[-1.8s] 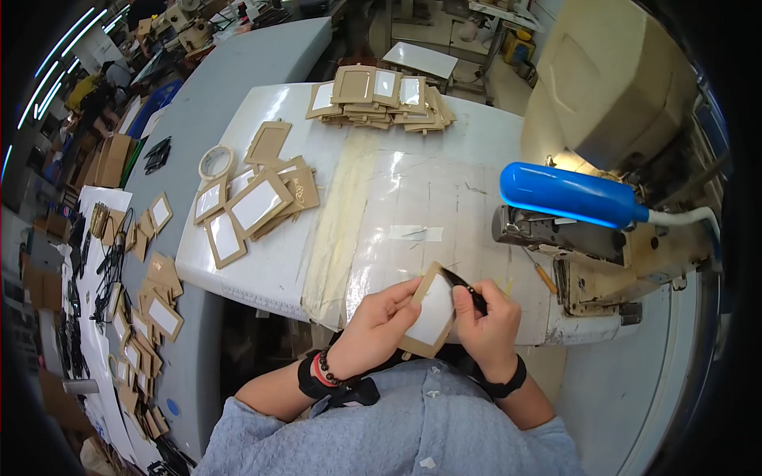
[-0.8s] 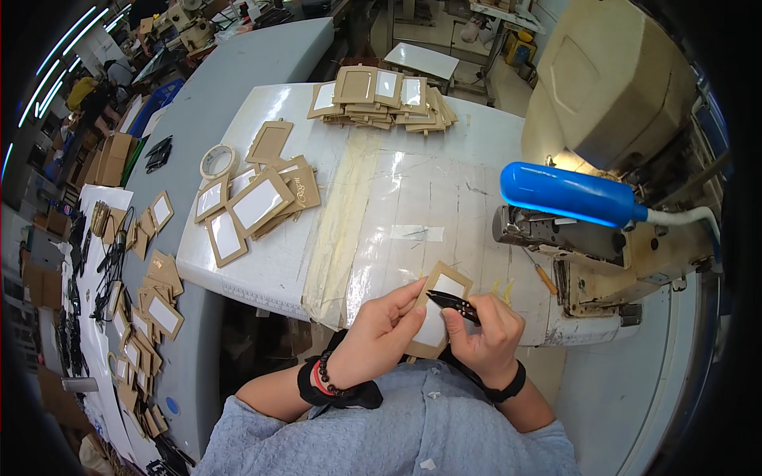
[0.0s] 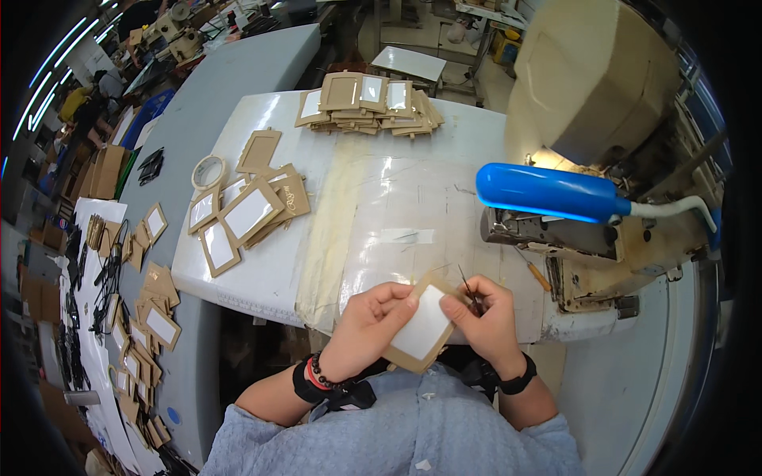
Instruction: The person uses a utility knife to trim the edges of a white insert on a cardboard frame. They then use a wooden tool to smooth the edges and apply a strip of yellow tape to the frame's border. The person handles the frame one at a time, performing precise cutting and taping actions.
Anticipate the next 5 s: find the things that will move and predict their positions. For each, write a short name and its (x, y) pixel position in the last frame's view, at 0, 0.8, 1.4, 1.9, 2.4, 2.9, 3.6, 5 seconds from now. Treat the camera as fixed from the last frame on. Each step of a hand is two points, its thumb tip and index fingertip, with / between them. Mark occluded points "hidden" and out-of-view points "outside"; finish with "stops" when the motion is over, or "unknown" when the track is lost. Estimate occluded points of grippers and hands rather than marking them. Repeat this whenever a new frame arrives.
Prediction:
tan card holder with white window: (423, 322) (420, 319) (419, 315) (427, 312) (422, 306) (418, 303) (420, 302) (416, 295)
black thread snips: (473, 296) (481, 310) (482, 321) (494, 314) (477, 305) (459, 296) stops
left hand: (410, 302)/(421, 292) (404, 297)/(399, 299) (415, 307)/(405, 298) (405, 291)/(399, 275) (416, 297)/(406, 290) (417, 298)/(407, 292) (416, 299)/(406, 292) (413, 294)/(396, 273)
right hand: (441, 301)/(449, 300) (451, 304)/(460, 318) (450, 308)/(465, 321) (463, 301)/(472, 319) (456, 308)/(466, 298) (451, 306)/(476, 293) stops

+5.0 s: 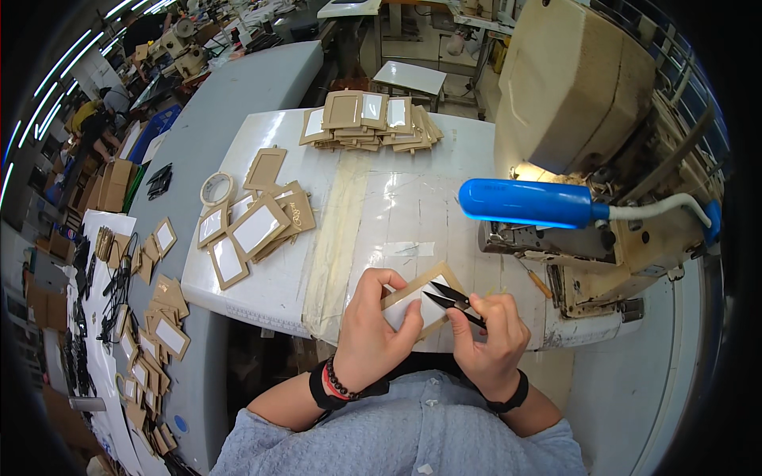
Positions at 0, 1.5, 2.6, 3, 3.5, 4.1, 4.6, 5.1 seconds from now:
tan card holder with white window: (418, 306) (423, 313) (426, 312) (423, 312) (414, 319) (415, 337) (430, 337) (439, 346)
black thread snips: (457, 302) (459, 303) (455, 304) (466, 306) (464, 263) stops
wooden-handled awl: (537, 280) (537, 280) (537, 280) (537, 280) (537, 280) (537, 280) (554, 320) (540, 319)
left hand: (415, 304)/(398, 285) (413, 298)/(410, 285) (415, 301)/(411, 297) (409, 299)/(404, 297) (395, 305)/(391, 304) (414, 324)/(419, 319) (422, 314)/(438, 315) (436, 328)/(451, 316)
right hand: (452, 313)/(473, 302) (450, 310)/(474, 303) (449, 310)/(471, 303) (459, 309)/(480, 305) (466, 293)/(470, 275) (507, 292)/(513, 278) (546, 321)/(549, 312) (525, 310)/(512, 316)

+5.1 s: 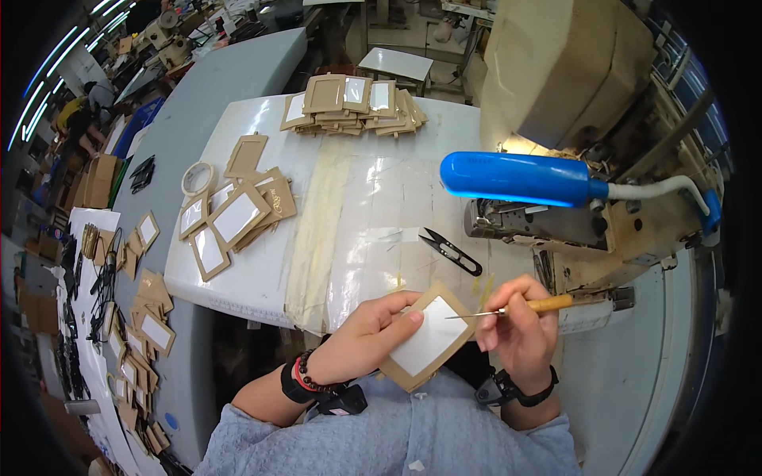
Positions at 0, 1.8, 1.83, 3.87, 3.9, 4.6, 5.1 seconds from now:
tan card holder with white window: (425, 336) (418, 352) (418, 350) (407, 366) stops
wooden-handled awl: (531, 307) (519, 345) (519, 353) (491, 311) (491, 310) (500, 329) (491, 362)
left hand: (421, 316)/(437, 304) (411, 331)/(429, 315) (410, 329)/(428, 313) (396, 327)/(421, 333) (396, 327)/(422, 333) (395, 327)/(418, 331) (393, 335)/(412, 330)
right hand: (514, 298)/(501, 304) (490, 334)/(490, 327) (485, 344)/(488, 334) (456, 313)/(458, 314) (456, 312)/(458, 314) (463, 325)/(468, 325) (441, 351)/(451, 344)

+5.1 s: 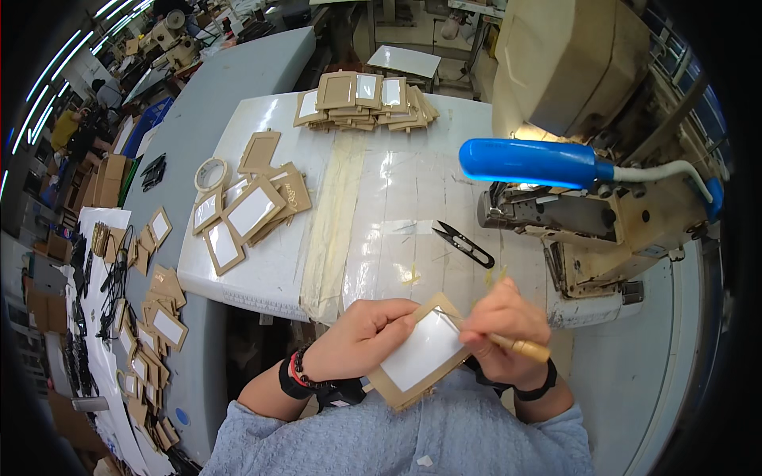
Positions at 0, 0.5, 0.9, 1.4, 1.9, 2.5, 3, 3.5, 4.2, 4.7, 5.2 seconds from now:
tan card holder with white window: (419, 351) (417, 353) (419, 355) (417, 345) (424, 335) (419, 344) (407, 344) (412, 343) (418, 351) (428, 349) (424, 341)
wooden-handled awl: (510, 343) (520, 334) (512, 339) (511, 328) (510, 342) (497, 302) (481, 284) (509, 295) (500, 302) (502, 323) (480, 357)
left hand: (410, 324)/(427, 320) (406, 325)/(428, 326) (409, 323)/(430, 326) (403, 310)/(423, 322) (408, 294)/(426, 314) (410, 298)/(422, 320) (401, 315)/(418, 325) (408, 309)/(418, 330) (407, 320)/(409, 341) (419, 319)/(409, 339) (414, 311)/(410, 330)
right hand: (457, 338)/(467, 330) (480, 333)/(485, 328) (464, 338)/(473, 331) (473, 327)/(476, 318) (476, 339)/(475, 322) (457, 305)/(456, 304) (439, 292)/(438, 289) (463, 304)/(462, 302) (462, 315)/(460, 309) (452, 342)/(461, 318) (429, 357)/(442, 334)

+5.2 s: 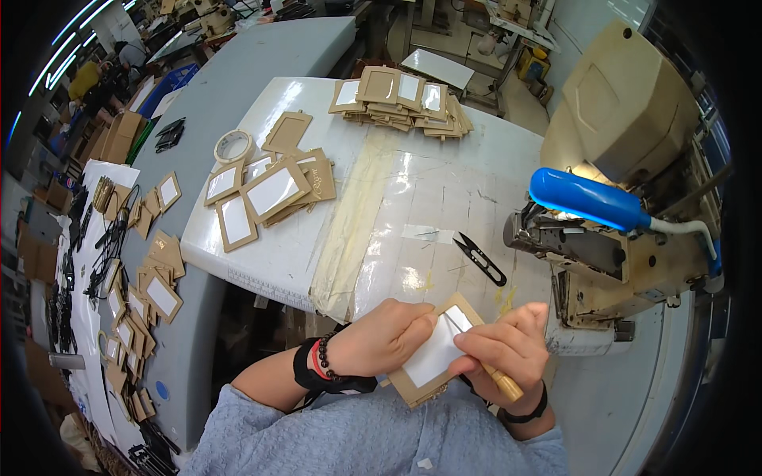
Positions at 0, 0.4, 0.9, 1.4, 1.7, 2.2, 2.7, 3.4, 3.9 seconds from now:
tan card holder with white window: (436, 349) (436, 347) (436, 337) (440, 339) (444, 337) (442, 331) (440, 333) (454, 278) (456, 291)
wooden-handled awl: (493, 370) (490, 376) (512, 329) (510, 335) (514, 330) (508, 314) (512, 326) (536, 311) (527, 328)
left hand: (431, 318)/(422, 337) (432, 315)/(424, 333) (421, 292)/(438, 321) (429, 307)/(422, 328) (444, 303)/(433, 323) (436, 315)/(431, 318) (426, 319)/(421, 316) (412, 261)/(418, 268) (410, 270)/(435, 284)
right hand: (443, 366)/(460, 344) (439, 373)/(456, 348) (486, 310)/(486, 311) (482, 311)/(481, 319) (485, 309)/(484, 318) (476, 295)/(476, 298) (484, 302)/(486, 306) (522, 274)/(488, 296) (501, 308)/(489, 320)

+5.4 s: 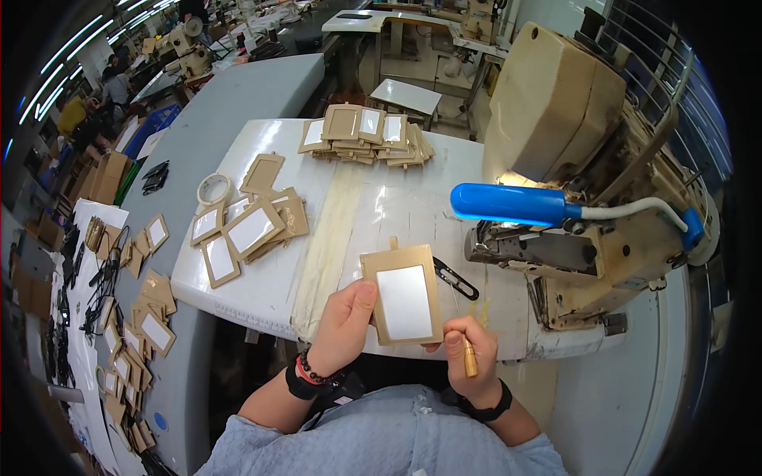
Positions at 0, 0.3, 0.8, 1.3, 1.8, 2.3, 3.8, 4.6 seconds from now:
tan card holder with white window: (402, 297) (399, 299) (390, 296) (402, 308) (355, 265) (302, 130) (308, 136) (308, 136)
wooden-handled awl: (468, 355) (464, 340) (461, 318) (465, 324) (480, 333) (528, 354) (500, 305) (497, 344)
tan card holder with white window: (252, 228) (252, 228) (252, 228) (252, 228) (252, 228) hidden (300, 265) (390, 313)
left hand: (369, 285)/(390, 296) (363, 284)/(390, 301) (357, 287)/(381, 312) (374, 299)/(390, 316) (342, 273)/(339, 259) (293, 132)/(291, 129) (316, 302)/(277, 226) (394, 348)/(371, 265)
right hand: (446, 333)/(442, 336) (439, 321)/(429, 333) (436, 302)/(425, 324) (435, 310)/(433, 325) (457, 315)/(452, 325) (514, 335)/(503, 342) (491, 300)/(501, 280) (454, 333)/(469, 324)

